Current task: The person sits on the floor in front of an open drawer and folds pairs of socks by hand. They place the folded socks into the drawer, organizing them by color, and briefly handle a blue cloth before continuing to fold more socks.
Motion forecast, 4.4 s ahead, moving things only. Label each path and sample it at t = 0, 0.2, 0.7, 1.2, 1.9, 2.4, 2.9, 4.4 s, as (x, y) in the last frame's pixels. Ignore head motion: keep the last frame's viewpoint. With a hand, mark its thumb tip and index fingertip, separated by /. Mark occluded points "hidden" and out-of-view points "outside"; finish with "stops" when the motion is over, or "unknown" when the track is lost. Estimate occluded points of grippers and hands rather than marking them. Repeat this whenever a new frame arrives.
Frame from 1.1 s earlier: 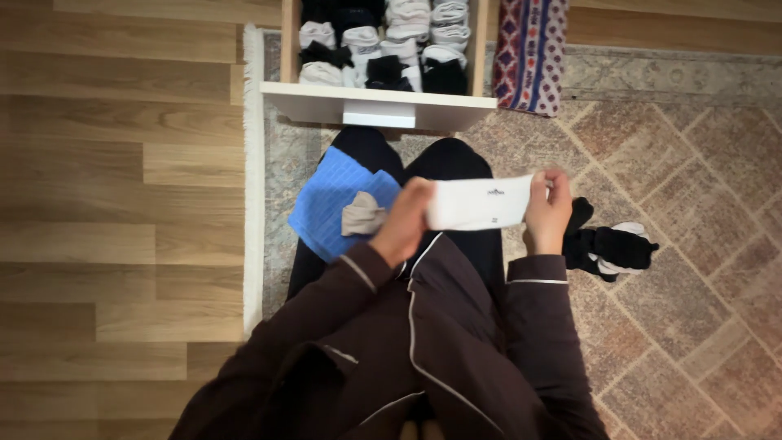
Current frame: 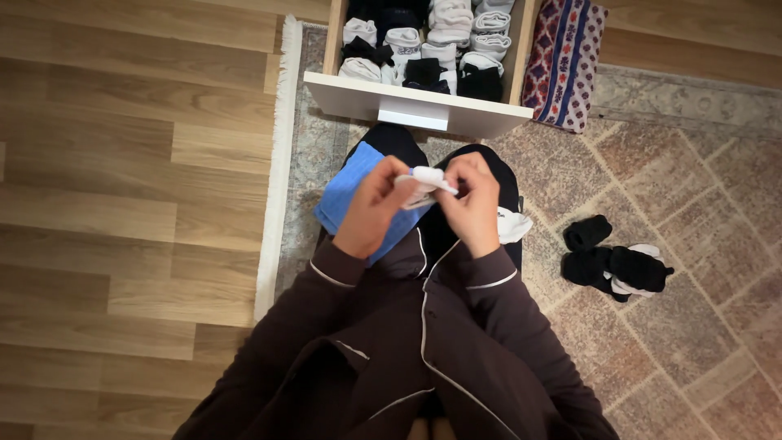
white ankle sock with logo: (424, 186) (431, 184) (417, 183) (447, 173) (476, 187) (475, 186) (472, 185) (460, 188)
left hand: (411, 183)/(407, 184) (414, 182)/(402, 181) (407, 164)/(438, 165) (401, 162)/(392, 172) (435, 181)/(443, 185) (436, 159)/(443, 168) (446, 179)/(451, 165) (447, 178)/(437, 184)
right hand: (439, 189)/(453, 190) (450, 193)/(464, 205) (471, 188)/(475, 163) (532, 149)/(522, 151) (540, 163)/(537, 167) (534, 188)/(534, 196) (509, 200)/(510, 183) (512, 183)/(490, 189)

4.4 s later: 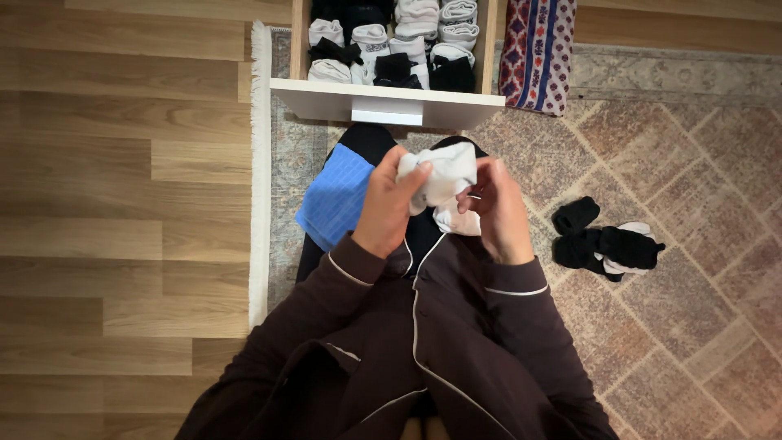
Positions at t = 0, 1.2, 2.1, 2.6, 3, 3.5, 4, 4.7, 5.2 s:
white ankle sock with logo: (458, 220) (458, 220) (502, 156) (488, 169) (498, 177) (519, 165) (507, 170) (492, 107) (420, 120)
white ankle sock with logo: (440, 174) (478, 165) (484, 181) (482, 182) (492, 187) (513, 174) (504, 175) (483, 118) (419, 128)
black sock: (629, 248) (629, 248) (629, 248) (629, 248) (629, 248) (631, 239) (634, 218) (543, 165) (485, 170)
loose white sock: (635, 229) (635, 229) (635, 229) (635, 229) (635, 229) (635, 229) (654, 228) (512, 132) (448, 150)
left hand: (423, 165)/(415, 172) (453, 143)/(445, 138) (470, 135)/(469, 136) (469, 160)/(454, 159) (464, 163)/(464, 164) (491, 198)/(502, 165) (486, 200)/(499, 173) (509, 144)/(513, 130) (443, 136)/(466, 130)
right hand: (490, 163)/(468, 172) (523, 161)/(516, 168) (540, 160)/(539, 165) (505, 171)/(506, 179) (527, 176)/(522, 175) (641, 239)/(642, 257) (616, 224)/(642, 234) (555, 170)/(554, 145) (509, 160)/(511, 152)

